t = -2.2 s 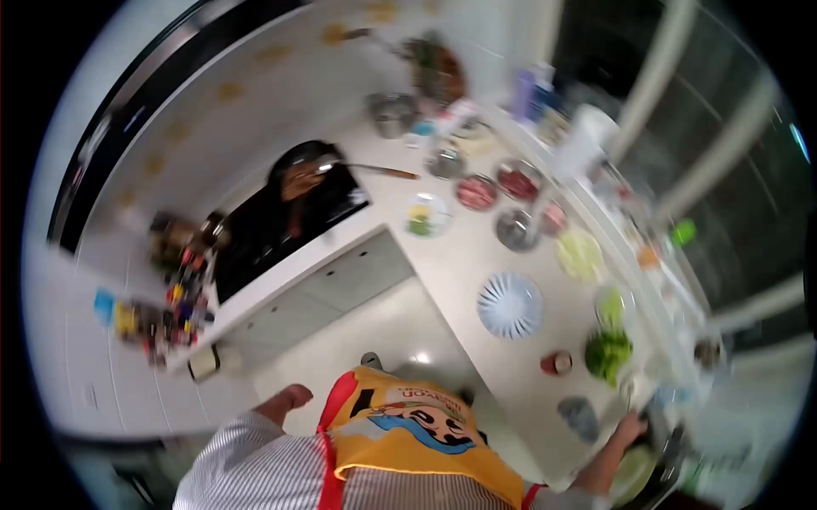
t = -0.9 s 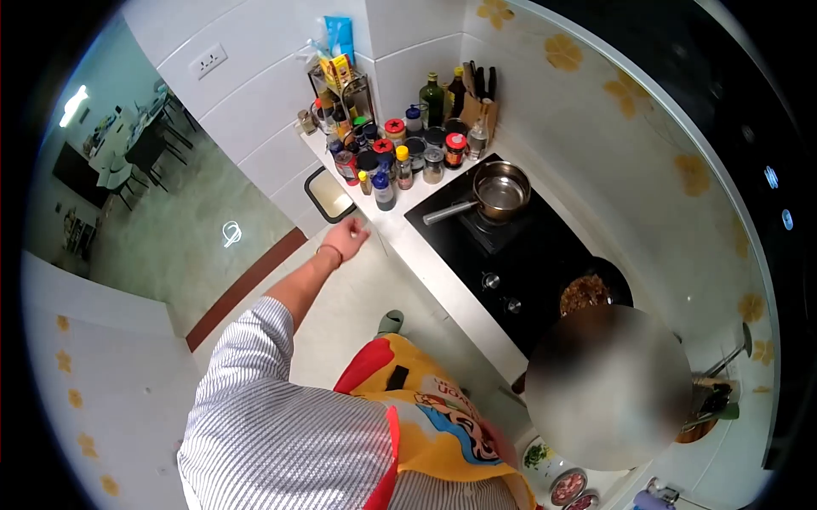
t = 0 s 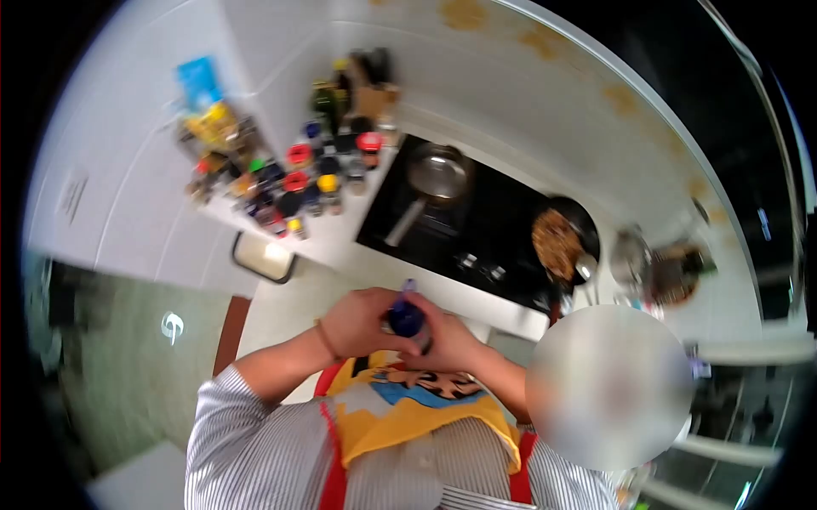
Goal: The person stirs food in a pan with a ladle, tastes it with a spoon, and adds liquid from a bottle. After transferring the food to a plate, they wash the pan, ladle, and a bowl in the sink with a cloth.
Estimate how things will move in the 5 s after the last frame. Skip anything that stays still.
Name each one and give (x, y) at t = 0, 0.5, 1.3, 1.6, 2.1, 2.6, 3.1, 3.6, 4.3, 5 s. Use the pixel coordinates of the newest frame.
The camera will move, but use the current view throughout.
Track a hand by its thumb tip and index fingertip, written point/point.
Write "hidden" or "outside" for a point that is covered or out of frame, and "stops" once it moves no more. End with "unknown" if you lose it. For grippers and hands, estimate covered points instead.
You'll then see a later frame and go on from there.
seasoning shaker with blue cap: (407, 321) (525, 353) (583, 242) (602, 242) (596, 293) (453, 302) (363, 289) (331, 222) (340, 222) (340, 222)
steel ladle with wooden grip: (591, 286) (591, 286) (591, 286) (591, 286) (591, 286) (591, 286) (591, 286) (591, 286) (592, 284) (574, 239)
left hand: (416, 345)/(405, 311) (557, 318)/(536, 324) (420, 382)/(403, 385) (412, 406)/(398, 408) (574, 332)/(568, 303) (459, 329)/(453, 291) (378, 313)/(369, 283) (343, 221)/(332, 217) (496, 320)/(499, 305) (580, 310)/(578, 300)
right hand: (408, 357)/(406, 291) (519, 372)/(528, 325) (593, 242)/(591, 243) (612, 260)/(607, 241) (579, 311)/(600, 267) (466, 321)/(473, 228) (383, 311)/(359, 258) (556, 371)/(550, 367) (612, 318)/(613, 318) (574, 333)/(579, 328)

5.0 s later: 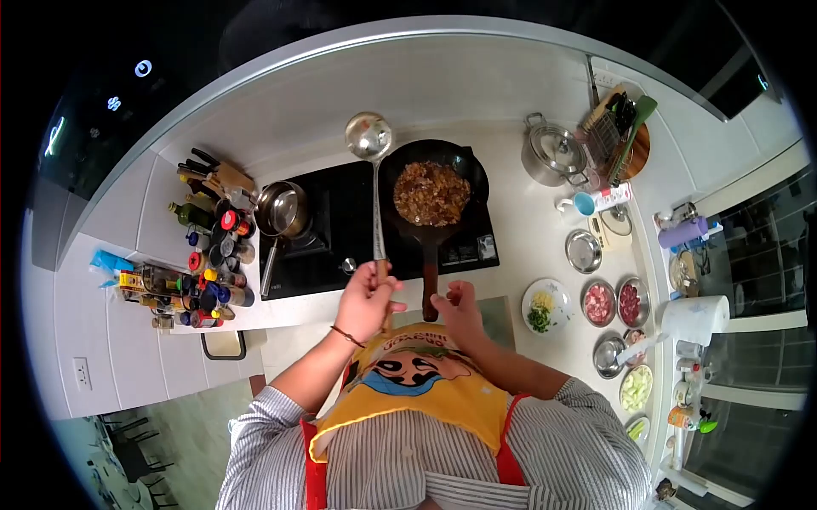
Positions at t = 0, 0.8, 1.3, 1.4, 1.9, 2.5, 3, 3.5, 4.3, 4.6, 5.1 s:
black wok with wooden handle: (433, 189) (438, 184) (432, 172) (432, 186) (428, 182) (429, 177) (434, 183) stops
steel ladle with wooden grip: (375, 198) (345, 192) (334, 190) (332, 187) (329, 179) (332, 180) (332, 190) (404, 195) (639, 313) (639, 319) (610, 214)
white plate of chopped garlic and scallions: (546, 306) (546, 306) (546, 306) (546, 306) (546, 306) (546, 306) (546, 306) (546, 306) (553, 307) (554, 305) (521, 181)
stir-fried meat: (430, 194) (427, 182) (422, 165) (424, 172) (415, 175) (421, 178) (430, 189) stops
left hand: (391, 278)/(391, 266) (332, 294)/(336, 289) (320, 291)/(323, 282) (322, 288)/(322, 278) (318, 282)/(320, 273) (321, 285)/(323, 275) (327, 283)/(327, 273) (405, 274)/(411, 272) (544, 285)/(538, 280) (545, 282)/(536, 282) (501, 196)/(499, 197)
right hand: (434, 297)/(450, 284) (447, 296)/(458, 301) (446, 292)/(460, 303) (450, 287)/(465, 296) (449, 298)/(464, 311) (451, 291)/(464, 303) (454, 286)/(458, 285) (463, 279)/(454, 286) (621, 352)/(620, 357) (628, 363)/(623, 365) (636, 273)/(637, 267)

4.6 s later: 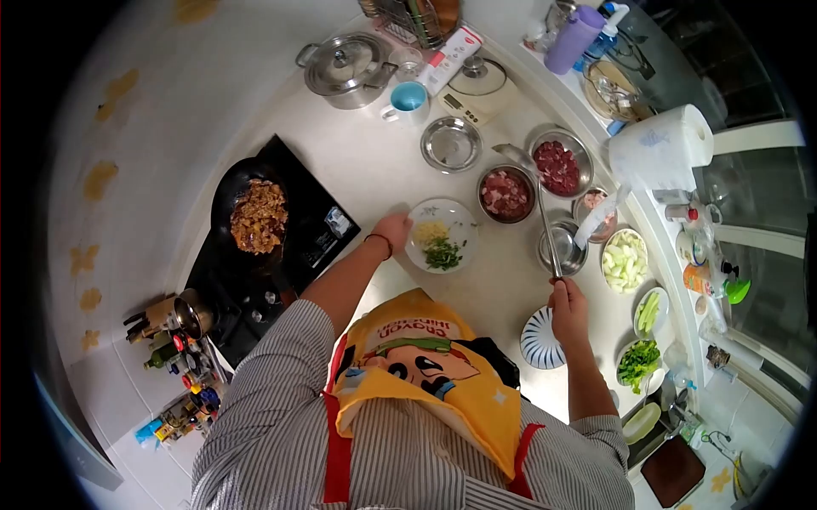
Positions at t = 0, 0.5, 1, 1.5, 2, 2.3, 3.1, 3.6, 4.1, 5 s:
black wok with wooden handle: (251, 214) (251, 214) (251, 214) (251, 214) (251, 214) (251, 214) (251, 214) (251, 214) (248, 240) (215, 242)
steel ladle with wooden grip: (543, 214) (296, 178) (166, 263) (168, 260) (202, 215) (295, 159) (487, 219) (218, 282) (171, 369) (154, 370)
white plate of chopped garlic and scallions: (440, 236) (239, 203) (162, 261) (169, 259) (172, 267) (221, 231) (425, 221) (389, 250) stops
stir-fried meat: (258, 215) (258, 215) (258, 215) (258, 215) (258, 215) (258, 215) (258, 215) (258, 215) (249, 243) (208, 235)
left hand: (410, 221)/(405, 224) (237, 235)/(245, 228) (174, 284)/(178, 275) (178, 281)/(181, 274) (180, 291)/(182, 285) (225, 274)/(229, 261) (423, 242)/(420, 237) (259, 371)/(285, 363) (206, 406)/(221, 409) (192, 410)/(206, 411)
right hand: (556, 284)/(553, 285) (392, 229)/(402, 208) (203, 262)/(208, 250) (204, 250)/(208, 240) (249, 242)/(256, 240) (349, 254)/(351, 247) (483, 305)/(483, 303) (271, 357)/(259, 344) (269, 353)/(277, 357) (241, 334)/(253, 343)

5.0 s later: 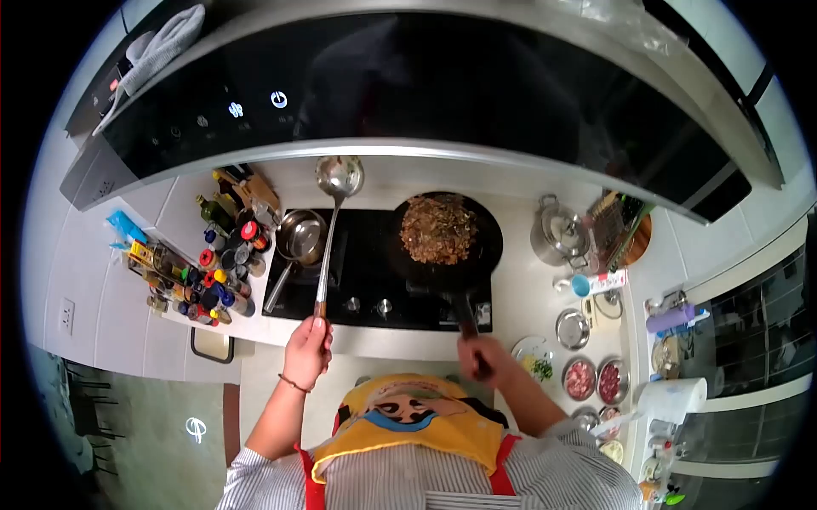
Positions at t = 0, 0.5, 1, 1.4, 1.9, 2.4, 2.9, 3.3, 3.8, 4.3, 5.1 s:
black wok with wooden handle: (446, 242) (452, 238) (441, 221) (458, 241) (450, 214) (459, 246) (446, 233) (451, 246) (452, 249) (452, 249) (481, 300)
steel ladle with wooden grip: (329, 242) (357, 237) (356, 237) (362, 234) (369, 235) (370, 233) (368, 234) (391, 252) (472, 270) (497, 303) (560, 476)
stir-fried meat: (438, 229) (441, 228) (441, 238) (446, 217) (448, 230) (447, 250) (440, 236) (447, 248) (444, 250) (444, 250) (472, 301)
silver stove knob: (383, 307) (383, 307) (383, 307) (383, 307) (383, 307) (383, 307) (383, 307) (383, 307) (383, 307) (391, 303) (402, 346)
left hand: (319, 314)/(329, 331) (337, 309)/(343, 326) (339, 308)/(346, 325) (340, 306)/(346, 323) (347, 305)/(353, 322) (347, 301)/(351, 317) (345, 302)/(350, 317) (368, 316)/(383, 325) (470, 339)/(473, 335) (400, 301)/(381, 302) (473, 352)/(462, 360)
right hand: (458, 324)/(474, 339) (457, 341)/(470, 351) (457, 306)/(472, 321) (470, 343)/(480, 354) (463, 311)/(474, 326) (469, 336)/(476, 341) (460, 332)/(460, 329) (454, 333)/(453, 334) (469, 342)/(465, 333) (471, 363)/(474, 358) outside/(515, 506)

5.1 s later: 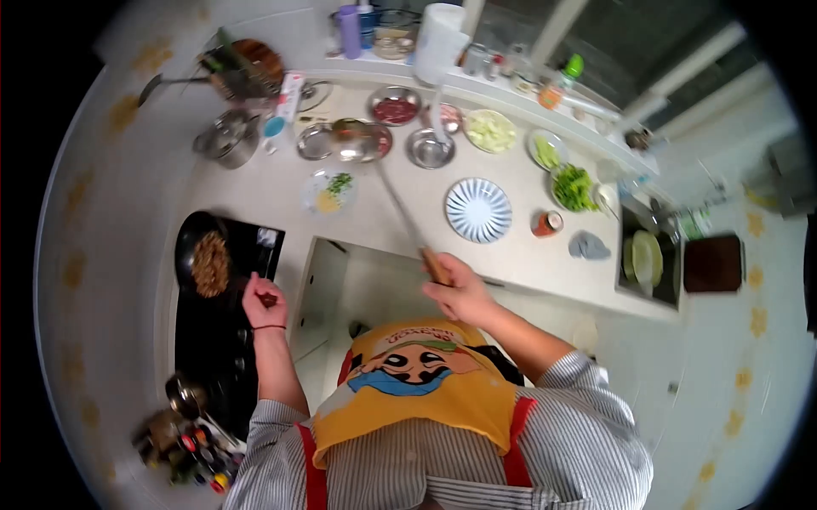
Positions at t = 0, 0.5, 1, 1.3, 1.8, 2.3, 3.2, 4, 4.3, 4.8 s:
black wok with wooden handle: (204, 258) (399, 247) (482, 219) (491, 213) (500, 203) (498, 203) (506, 194) stops
steel ladle with wooden grip: (396, 204) (507, 195) (540, 209) (551, 218) (557, 224) (557, 225) (551, 225) (549, 206) (554, 212) (563, 215)
stir-fried meat: (211, 264) (385, 245) (483, 223) (489, 220) (498, 213) (504, 214) (507, 207) (516, 212) stops
left hand: (251, 273)/(254, 287) (465, 342)/(459, 346) (511, 333)/(501, 333) (513, 325)/(505, 326) (517, 315)/(510, 316) (514, 313)/(507, 314) stops
right hand: (424, 287)/(426, 269) (562, 241)/(557, 232) (580, 233)/(577, 223) (587, 238)/(584, 230) (592, 247)/(588, 233) (591, 248)/(588, 234) (586, 248)/(582, 234) (579, 231)/(575, 219) (583, 238)/(579, 224) (594, 245)/(592, 229)

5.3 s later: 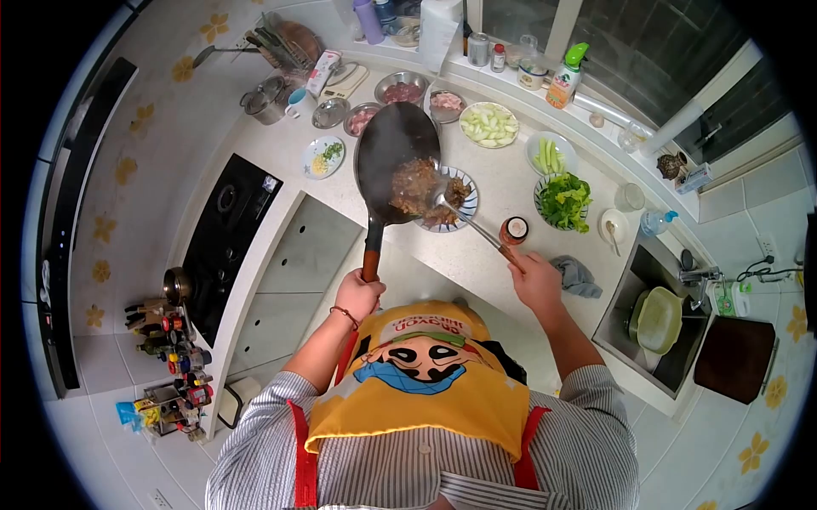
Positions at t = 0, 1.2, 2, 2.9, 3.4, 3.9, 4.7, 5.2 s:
black wok with wooden handle: (398, 164) (391, 161) (393, 152) stops
steel ladle with wooden grip: (472, 226) (470, 196) (469, 197) (443, 200) (466, 219) (460, 215) (457, 227) (472, 218)
stir-fried meat: (423, 190) (424, 193) (428, 190) (438, 193) (443, 199) stops
left hand: (385, 285)/(377, 284) (375, 287)/(367, 283) (375, 275)/(368, 271) (373, 274)/(365, 270) (378, 282)/(370, 279) (374, 288)/(366, 283) (367, 286)/(359, 283) (367, 289)/(359, 285)
right hand: (513, 268)/(512, 250) (509, 243)/(512, 224) (504, 242)/(507, 226) (490, 246)/(491, 229) (506, 264)/(507, 247) (501, 257)/(502, 239) (500, 271)/(501, 253) (506, 267)/(507, 249)

